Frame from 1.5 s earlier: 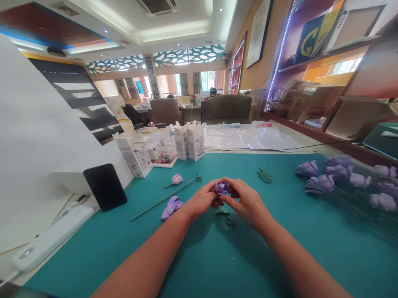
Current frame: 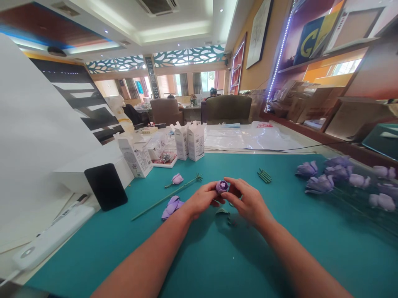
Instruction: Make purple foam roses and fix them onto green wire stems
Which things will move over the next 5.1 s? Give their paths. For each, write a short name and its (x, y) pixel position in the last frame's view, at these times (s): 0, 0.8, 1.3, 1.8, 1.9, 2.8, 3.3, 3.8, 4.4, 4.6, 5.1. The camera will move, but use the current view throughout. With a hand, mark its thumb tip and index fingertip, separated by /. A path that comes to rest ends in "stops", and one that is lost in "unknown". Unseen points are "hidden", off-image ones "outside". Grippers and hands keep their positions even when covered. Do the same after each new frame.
purple rose head: (222, 187) (183, 159) (178, 191) (196, 189) (198, 187) (211, 183) (200, 170) (203, 171) (204, 174) (204, 173) (208, 175)
purple foam petal: hidden hidden hidden hidden hidden hidden hidden hidden (210, 199) (217, 194) (220, 192)
left hand: (224, 191)/(229, 189) (186, 167)/(189, 166) (177, 199)/(180, 193) (196, 194)/(197, 190) (198, 194)/(199, 189) (209, 189)/(211, 185) (202, 177)/(203, 174) (205, 179)/(207, 176) (205, 181)/(208, 179) (207, 180)/(208, 178) (211, 181)/(213, 180)
right hand: (226, 190)/(223, 181) (224, 199)/(219, 198) (233, 192)/(228, 192) (218, 208)/(213, 206) (216, 211)/(210, 209) (222, 200)/(218, 199) (214, 203)/(208, 197) (213, 201)/(207, 199) (210, 204)/(207, 199) (214, 199)/(216, 193) (220, 191)/(221, 187)

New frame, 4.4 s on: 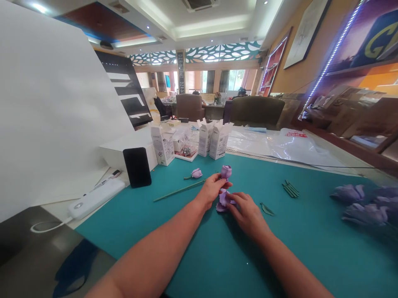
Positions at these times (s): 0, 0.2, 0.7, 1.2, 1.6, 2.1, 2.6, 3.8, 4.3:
purple rose head: (226, 172) (227, 172) (231, 175) (235, 177) (236, 178) (239, 179) (238, 179) (226, 174) (230, 178)
purple foam petal: (229, 199) (237, 195) (242, 193) (240, 195) (240, 196) (242, 196) (241, 195) (231, 190) (231, 194)
purple foam petal: hidden hidden hidden hidden hidden hidden hidden (234, 203) (245, 194)
left hand: (227, 180)/(229, 179) (229, 179)/(230, 177) (234, 181)/(235, 180) (239, 184)/(239, 184) (240, 185)/(241, 182) (241, 187)/(243, 183) (241, 186)/(242, 184) (230, 180)/(231, 177) (235, 181)/(235, 179)
right hand: (228, 204)/(225, 198) (234, 200)/(236, 194) (244, 192)/(243, 189) (240, 193)/(240, 198) (241, 192)/(240, 198) (242, 193)/(241, 198) (241, 192)/(240, 197) (237, 199)/(233, 201) (246, 192)/(248, 187)

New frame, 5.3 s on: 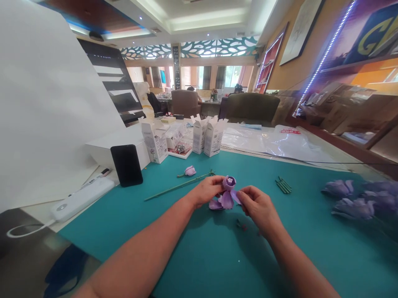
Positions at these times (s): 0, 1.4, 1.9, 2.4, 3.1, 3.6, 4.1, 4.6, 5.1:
purple rose head: (229, 184) (214, 170) (220, 174) (218, 169) (222, 179) (227, 185) stops
purple foam petal: (226, 200) (218, 185) (224, 189) (224, 184) (223, 198) (224, 202) stops
purple foam petal: (236, 197) (225, 175) (230, 180) (231, 174) (235, 191) (235, 199) (237, 204) stops
left hand: (234, 187)/(234, 186) (216, 175)/(218, 173) (223, 182)/(224, 179) (223, 176)/(224, 173) (229, 183)/(231, 179) (233, 189)/(235, 186) (235, 193)/(237, 191) stops
right hand: (236, 191)/(238, 198) (223, 200)/(220, 192) (220, 200)/(218, 197) (225, 197)/(218, 189) (245, 194)/(249, 197) (246, 189)/(248, 189) (245, 190)/(251, 197) stops

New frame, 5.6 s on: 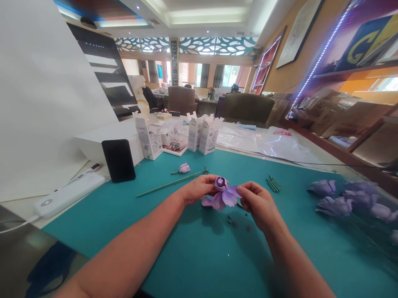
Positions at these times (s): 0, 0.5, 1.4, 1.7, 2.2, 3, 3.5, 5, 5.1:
purple rose head: (221, 185) (220, 182) (211, 175) (212, 177) (215, 182) (216, 182) (215, 180) (221, 192) (221, 191)
purple foam petal: (234, 191) (231, 191) (224, 183) (224, 187) (226, 194) hidden hidden hidden hidden
purple foam petal: hidden hidden hidden (220, 202) (235, 193) (234, 192) (224, 199) (233, 192) (233, 192)
left hand: (227, 190)/(230, 185) (226, 186)/(228, 183) (216, 178)/(216, 176) (218, 180)/(218, 178) (220, 185)/(220, 183) (221, 186)/(221, 184) (220, 183)/(219, 183) (228, 189)/(227, 188) (227, 189)/(227, 189)
right hand: (236, 186)/(241, 193) (234, 187)/(238, 193) (219, 198)/(216, 196) (223, 197)/(221, 199) (237, 191)/(237, 193) (235, 187)/(239, 195) (225, 196)/(228, 203) (235, 187)/(238, 195) (235, 187)/(237, 195)

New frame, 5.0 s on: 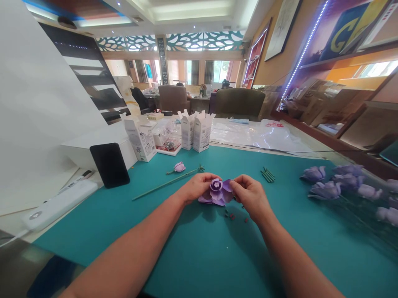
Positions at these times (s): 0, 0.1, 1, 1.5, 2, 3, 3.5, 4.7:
purple rose head: (216, 187) (216, 187) (221, 173) (218, 174) (218, 176) (208, 170) (209, 173) hidden
purple foam petal: hidden hidden (217, 200) (217, 200) (217, 200) (216, 199) (223, 190) (226, 181)
left hand: (222, 184)/(222, 183) (222, 184)/(222, 184) (212, 171)/(215, 174) (214, 171)/(217, 174) (216, 172)/(218, 175) (207, 165)/(212, 171) (207, 166)/(212, 172) unknown
right hand: (229, 181)/(233, 188) (229, 181)/(232, 189) (228, 180)/(229, 179) (223, 181)/(225, 179) (221, 181)/(225, 173) (218, 196)/(219, 195) (226, 188)/(227, 191) (226, 180)/(232, 188)

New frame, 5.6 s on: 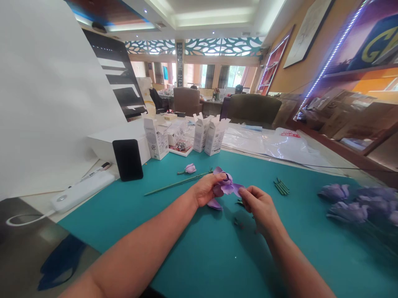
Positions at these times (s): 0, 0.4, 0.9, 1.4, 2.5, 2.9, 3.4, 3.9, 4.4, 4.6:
purple rose head: (225, 181) (226, 181) (227, 182) (227, 182) (220, 176) (222, 180) (225, 192) (227, 195) (232, 193) (232, 193)
purple foam petal: (238, 190) (238, 190) (237, 189) (237, 189) (232, 183) (232, 190) hidden hidden hidden hidden
left hand: (227, 176)/(227, 181) (228, 176)/(228, 182) (229, 177)/(229, 184) (230, 178)/(228, 185) (219, 168)/(222, 177) (223, 175)/(221, 176) (233, 193)/(230, 185) (234, 196)/(232, 188) (230, 176)/(234, 184) (228, 175)/(233, 186)
right hand: (238, 188)/(245, 200) (239, 188)/(245, 200) (238, 188)/(245, 200) (238, 188)/(245, 200) (215, 208)/(208, 205) (227, 206)/(225, 208) (231, 193)/(231, 186) (228, 196)/(229, 186) (236, 188)/(235, 182) (234, 189)/(233, 182)

